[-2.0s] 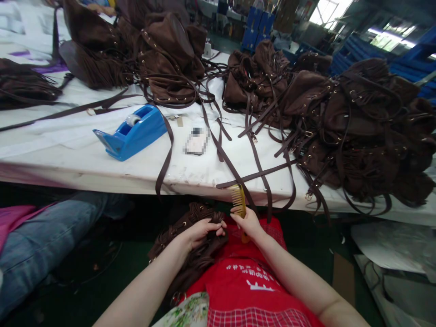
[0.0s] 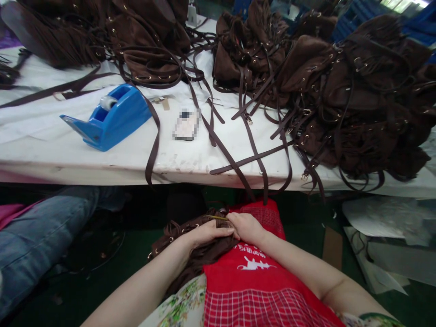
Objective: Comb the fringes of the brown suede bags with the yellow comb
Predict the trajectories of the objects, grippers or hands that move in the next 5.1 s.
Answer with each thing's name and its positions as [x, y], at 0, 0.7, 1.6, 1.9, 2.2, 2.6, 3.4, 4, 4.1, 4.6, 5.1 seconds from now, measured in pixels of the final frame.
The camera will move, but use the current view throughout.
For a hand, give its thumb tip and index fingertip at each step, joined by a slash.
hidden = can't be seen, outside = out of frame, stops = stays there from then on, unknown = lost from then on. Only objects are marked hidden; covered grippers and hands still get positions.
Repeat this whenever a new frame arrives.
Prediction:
yellow comb: [220, 218] [232, 207] [233, 208] [246, 207] [237, 206] [223, 217] [226, 218] [237, 198] [236, 197] [203, 207] [207, 192]
brown suede fringed bag: [196, 245] [198, 239] [198, 235] [198, 233] [194, 237] [196, 237] [195, 235] [193, 234] [189, 232] [184, 239] [194, 233]
left hand: [234, 232]/[238, 236] [239, 224]/[233, 240] [239, 225]/[231, 240] [241, 227]/[232, 241] [237, 222]/[231, 233] [234, 225]/[229, 237] [235, 224]/[232, 234] [236, 237]/[245, 233] [243, 251]/[252, 244] [242, 256]/[254, 253] [188, 189]/[195, 192]
right hand: [228, 224]/[230, 224] [243, 214]/[243, 219] [238, 213]/[239, 215] [247, 211]/[248, 215] [246, 215]/[245, 219] [232, 222]/[233, 222] [236, 221]/[236, 222] [247, 204]/[247, 210] [244, 206]/[243, 211] [214, 218]/[206, 211] [209, 202]/[207, 204]

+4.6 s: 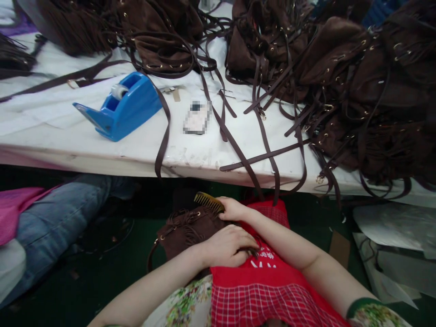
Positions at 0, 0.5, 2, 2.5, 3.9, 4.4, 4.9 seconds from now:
yellow comb: [211, 203] [214, 187] [211, 203] [234, 199] [216, 204] [224, 197] [241, 200]
brown suede fringed bag: [191, 234] [200, 229] [183, 256] [197, 262] [203, 258] [203, 254] [201, 252]
left hand: [251, 258]/[263, 256] [196, 184]/[203, 188] [199, 214]/[198, 215] [220, 225]/[215, 231] [234, 219]/[229, 233] [236, 216]/[225, 234] [237, 217]/[225, 236]
right hand: [221, 215]/[213, 207] [217, 199]/[214, 199] [218, 225]/[210, 217] [237, 219]/[233, 220] [228, 211]/[228, 210] [232, 204]/[232, 204] [249, 204]/[248, 208]

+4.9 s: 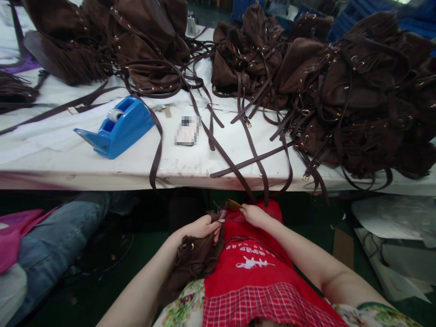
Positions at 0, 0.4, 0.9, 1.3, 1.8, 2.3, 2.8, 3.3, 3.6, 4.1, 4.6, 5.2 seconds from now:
yellow comb: [234, 205] [217, 214] [233, 202] [221, 216] [232, 198] [229, 208] [236, 199] [211, 197] [194, 204] [209, 190] [222, 188] [209, 188]
brown suede fringed bag: [194, 258] [196, 261] [194, 261] [196, 265] [194, 262] [191, 257] [155, 220] [194, 230] [187, 232] [187, 229] [190, 240] [185, 242]
left hand: [227, 221]/[217, 241] [231, 228]/[222, 242] [227, 226]/[218, 244] [231, 230]/[226, 237] [228, 227]/[221, 238] [216, 213]/[209, 229] [118, 200]/[120, 221] [182, 237]/[187, 229] [173, 251]/[179, 245] [170, 216]/[170, 208] [191, 215]/[197, 205] [182, 214]/[191, 198]
right hand: [241, 208]/[242, 212] [229, 221]/[231, 223] [240, 206]/[241, 210] [232, 222]/[232, 224] [240, 208]/[238, 212] [237, 214]/[238, 216] [235, 213]/[234, 200] [204, 218]/[207, 201] [205, 211]/[200, 198] [206, 207]/[207, 204] [224, 202]/[218, 195] [213, 202]/[211, 196]

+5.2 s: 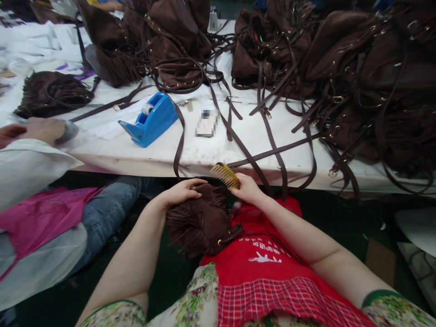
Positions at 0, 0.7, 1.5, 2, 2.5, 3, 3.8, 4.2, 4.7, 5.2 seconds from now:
yellow comb: [226, 176] [215, 201] [235, 186] [237, 184] [220, 203] [240, 194] [229, 206] [238, 190] [218, 207] [225, 196]
brown suede fringed bag: [203, 221] [199, 232] [204, 239] [202, 242] [204, 242] [204, 243] [208, 243] [205, 242] [202, 239] [202, 238]
left hand: [201, 196]/[210, 183] [199, 201]/[210, 191] [226, 212]/[223, 213] [227, 208]/[229, 211] [231, 207]/[235, 211] [233, 208]/[237, 210] [238, 217]/[245, 216] [220, 195]/[226, 203] [201, 189]/[226, 196] [222, 200]/[229, 202]
right hand: [230, 189]/[228, 184] [218, 221]/[215, 212] [230, 200]/[234, 198] [235, 200]/[236, 190] [232, 209]/[231, 209] [247, 198]/[249, 202] [237, 211]/[239, 212] [246, 198]/[244, 201] [236, 211]/[227, 204] [237, 202]/[232, 196]

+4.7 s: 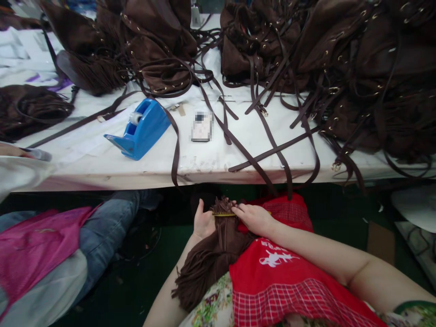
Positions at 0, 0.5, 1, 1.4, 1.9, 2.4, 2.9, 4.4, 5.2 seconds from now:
yellow comb: [224, 214] [230, 201] [233, 203] [234, 207] [218, 220] [224, 209] [229, 201] [236, 193] [230, 215]
brown suede fringed bag: [212, 253] [212, 250] [213, 259] [206, 257] [206, 260] [204, 260] [208, 259] [213, 259] [211, 260]
left hand: [204, 198]/[231, 202] [227, 206]/[234, 207] [241, 208]/[242, 214] [212, 205]/[211, 207] [203, 206]/[216, 200] [220, 208]/[232, 209] [235, 215]/[236, 222] [242, 226]/[245, 221] [238, 224]/[244, 220]
right hand: [243, 216]/[233, 210] [243, 206]/[237, 200] [239, 210]/[240, 210] [246, 214]/[242, 216] [232, 224]/[227, 221] [233, 218]/[233, 210] [241, 208]/[239, 205] [241, 214]/[241, 212] [240, 218]/[243, 218]

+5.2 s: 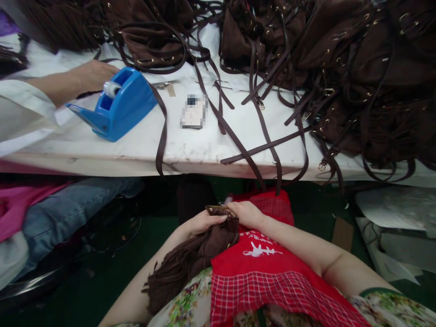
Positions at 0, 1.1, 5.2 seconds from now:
yellow comb: [218, 209] [219, 203] [271, 200]
brown suede fringed bag: [196, 254] [193, 253] [272, 113]
left hand: [226, 218]/[232, 214] [226, 215]/[231, 210] [274, 141]/[275, 143]
right hand: [228, 212]/[230, 212] [230, 208]/[230, 208] [276, 205]/[272, 200]

